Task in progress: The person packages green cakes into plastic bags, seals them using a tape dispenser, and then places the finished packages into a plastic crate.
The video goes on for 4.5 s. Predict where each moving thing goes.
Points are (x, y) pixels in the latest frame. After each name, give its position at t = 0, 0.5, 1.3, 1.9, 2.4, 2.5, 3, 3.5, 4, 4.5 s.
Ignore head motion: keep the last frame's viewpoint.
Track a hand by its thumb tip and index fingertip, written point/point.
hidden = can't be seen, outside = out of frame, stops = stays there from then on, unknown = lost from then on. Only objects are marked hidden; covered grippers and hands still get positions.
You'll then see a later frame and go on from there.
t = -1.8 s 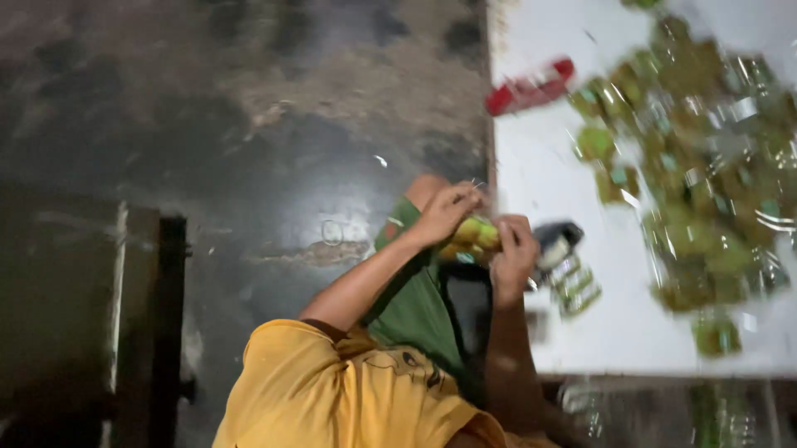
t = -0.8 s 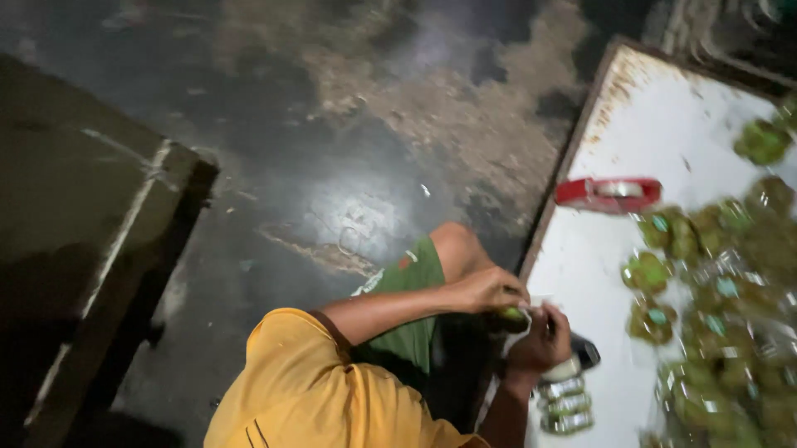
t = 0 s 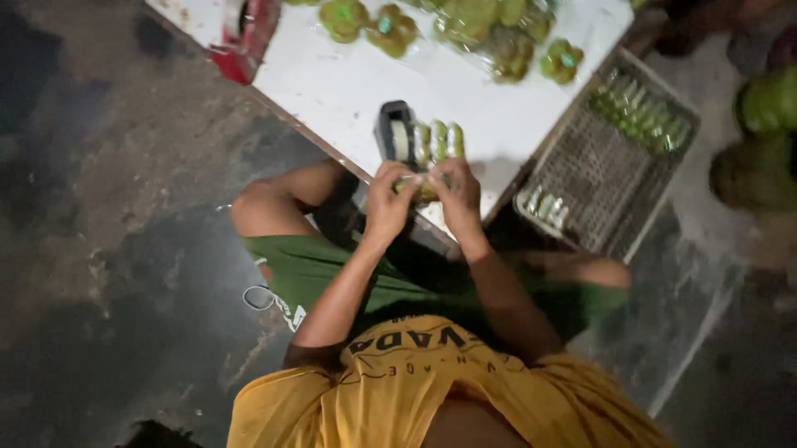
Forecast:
bagged green flower cake: (421, 188) (391, 188) (394, 191) (471, 152) (478, 146) stops
bagged green flower cake: hidden hidden hidden hidden hidden hidden (426, 106) (441, 200) (439, 219) (433, 211)
left hand: (419, 183)/(414, 174) (368, 181)/(366, 172) (376, 180)/(373, 171) (494, 212)/(495, 204) (562, 294)/(612, 305) (553, 274)/(593, 274) (426, 110)/(412, 92) (443, 188)/(446, 168) (433, 174)/(448, 183) (428, 162)/(435, 165)
right hand: (429, 178)/(432, 177) (414, 172)/(418, 175) (408, 190)/(409, 186) (478, 156)/(492, 141) (459, 91)/(470, 84) (451, 85)/(463, 78) (448, 130)/(462, 117) (470, 165)/(463, 170) (462, 175)/(452, 182) (453, 194)/(450, 197)

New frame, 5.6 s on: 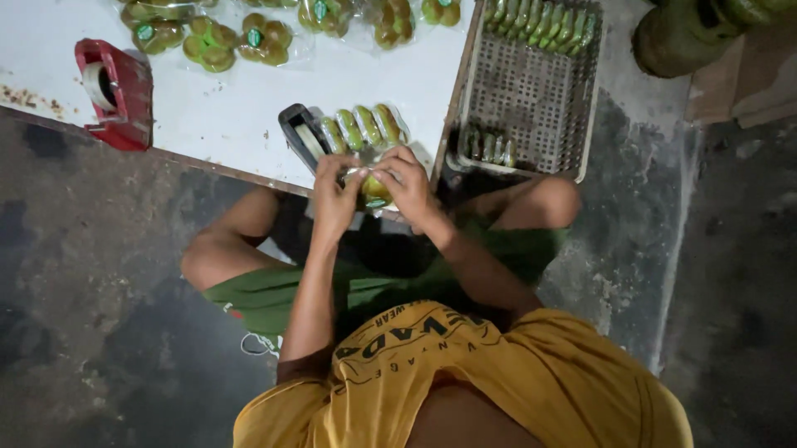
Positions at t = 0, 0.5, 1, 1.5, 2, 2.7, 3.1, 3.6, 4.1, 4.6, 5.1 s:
bagged green flower cake: (375, 188) (331, 187) (299, 190) (303, 192) (347, 195) (419, 93) (400, 113) stops
bagged green flower cake: (391, 22) (391, 22) (391, 22) (391, 22) (391, 22) (391, 22) (386, 4) (355, 51) (380, 219) (380, 257) (370, 213)
left hand: (362, 173)/(353, 166) (310, 177)/(302, 170) (268, 185)/(258, 178) (272, 187)/(264, 180) (324, 183)/(320, 176) (339, 164)/(334, 151) (299, 153)/(297, 149) (286, 136)/(305, 137) (374, 214)/(374, 202) (359, 218)/(371, 207) (359, 205)/(358, 199)
right hand: (375, 174)/(377, 169) (363, 164)/(362, 165) (325, 171)/(329, 173) (342, 189)/(345, 186) (347, 194)/(348, 181) (407, 105)/(424, 85) (380, 44)/(398, 22) (360, 99)/(367, 53) (375, 197)/(377, 188) (367, 210)/(370, 206) (386, 177)/(388, 161)

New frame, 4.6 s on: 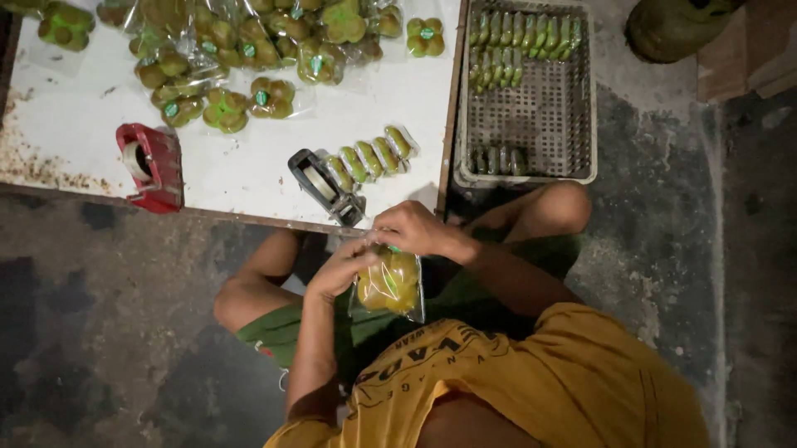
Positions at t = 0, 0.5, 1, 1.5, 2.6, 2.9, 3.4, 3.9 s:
bagged green flower cake: (389, 280) (376, 240) (379, 242) (378, 237) (367, 231) (361, 217) (304, 221) (300, 231)
left hand: (370, 247)/(382, 235) (369, 235)/(368, 230) (347, 221)/(368, 216) (358, 215)/(358, 210) (360, 218)/(353, 211) (350, 212)/(351, 212) (289, 227)/(279, 219) (290, 229)/(280, 224)
right hand: (375, 237)/(378, 234) (391, 204)/(391, 190) (385, 217)/(381, 218) (385, 220)/(385, 220) (370, 218)/(372, 212) (365, 202)/(372, 205) (345, 203)/(349, 202) (352, 227)/(355, 224)

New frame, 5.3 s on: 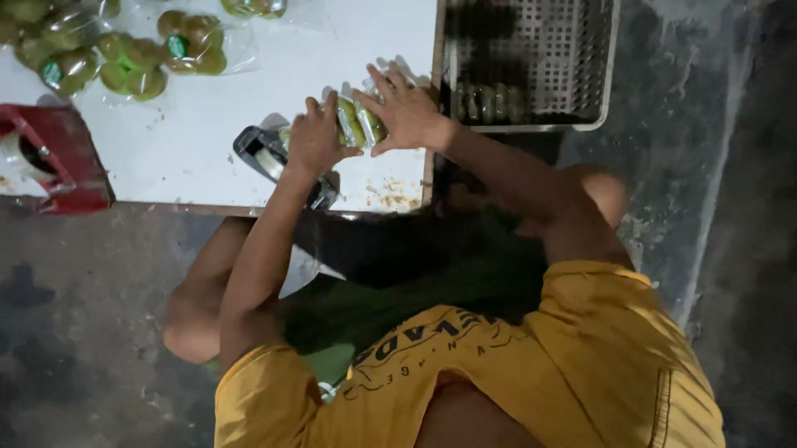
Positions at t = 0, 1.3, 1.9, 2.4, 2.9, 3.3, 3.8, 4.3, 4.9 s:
bagged green flower cake: (372, 121) (532, 107) (551, 112) stops
bagged green flower cake: (395, 102) (549, 108) (564, 111) stops
bagged green flower cake: (421, 100) (572, 108) (573, 102) hidden hidden hidden (578, 114) stops
bagged green flower cake: (331, 118) (506, 103) (522, 115) stops
bagged green flower cake: (351, 122) (520, 103) (537, 114) stops
bagged green flower cake: (67, 70) (67, 70) (67, 70) (67, 70) (67, 70) (67, 70) (115, 100) (283, 243) (411, 286)
bunch of bagged green cakes: hidden hidden hidden outside (73, 5) (160, 49) (194, 73) stops
left hand: (358, 159)/(328, 93) (565, 125)/(553, 82) (527, 129)/(525, 101) outside outside (145, 9)/(118, 14) (106, 93)/(92, 105) (277, 243)/(272, 215) (311, 322)/(332, 270)
right hand: (372, 160)/(352, 88) (561, 128)/(578, 82) (556, 99)/(579, 79) (425, 127)/(412, 96) (418, 101)/(419, 70) (401, 123)/(386, 96) (402, 147)/(391, 125) (317, 202)/(307, 177) (375, 211)/(367, 217)

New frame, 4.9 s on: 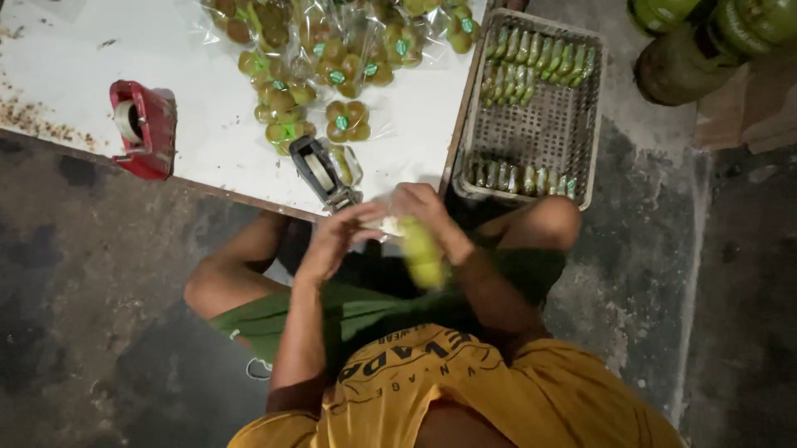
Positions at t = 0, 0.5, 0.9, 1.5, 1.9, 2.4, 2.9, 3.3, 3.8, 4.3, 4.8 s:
bagged green flower cake: (421, 253) (371, 232) (371, 235) (371, 229) (356, 216) (350, 237) (299, 227) (322, 216) (361, 166) (353, 158) (353, 158)
bagged green flower cake: (347, 121) (347, 121) (347, 121) (347, 121) (347, 121) (347, 121) (347, 121) (347, 121) (347, 121) (347, 121) (341, 182)
left hand: (348, 228)/(370, 203) (344, 207)/(363, 211) (349, 194)/(353, 192) (364, 204)/(360, 195) (350, 201)/(339, 189) (330, 230)/(326, 226) (278, 228)/(267, 221) (309, 215)/(299, 205) (312, 182)/(304, 175) (284, 188)/(277, 182) (339, 178)/(310, 152)
right hand: (404, 187)/(396, 193) (379, 212)/(372, 204) (380, 208)/(378, 210) (374, 197)/(371, 186) (364, 200)/(364, 192) (352, 205)/(356, 208) (345, 213)/(354, 213) (328, 214)/(328, 202) (362, 165)/(369, 145) (367, 109)/(382, 107) (345, 163)/(351, 157)

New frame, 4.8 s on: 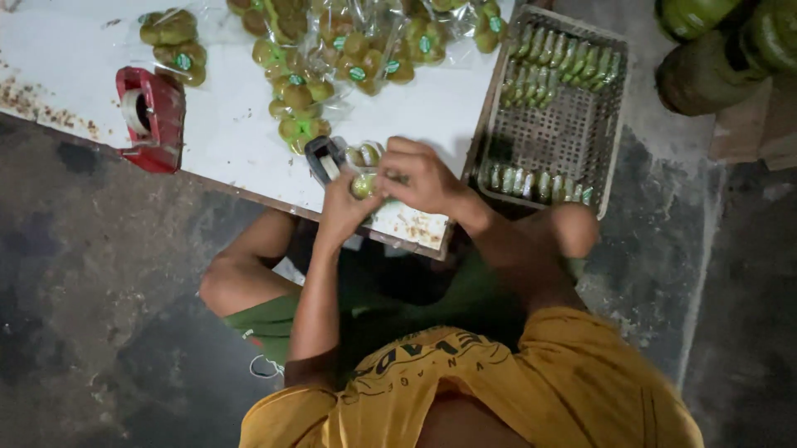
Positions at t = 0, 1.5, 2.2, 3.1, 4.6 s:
bagged green flower cake: (366, 185) (386, 230) (385, 222) (349, 246) (405, 160)
bagged green flower cake: (304, 129) (304, 129) (304, 129) (304, 129) (323, 122)
left hand: (373, 187)/(344, 159) (366, 204)/(368, 207) (379, 216)/(372, 206) (329, 242)/(324, 235) (299, 75)/(275, 94)
right hand: (383, 173)/(390, 168) (401, 216)/(399, 214) (392, 206)/(390, 198) (363, 198)/(366, 201) (399, 142)/(404, 127)

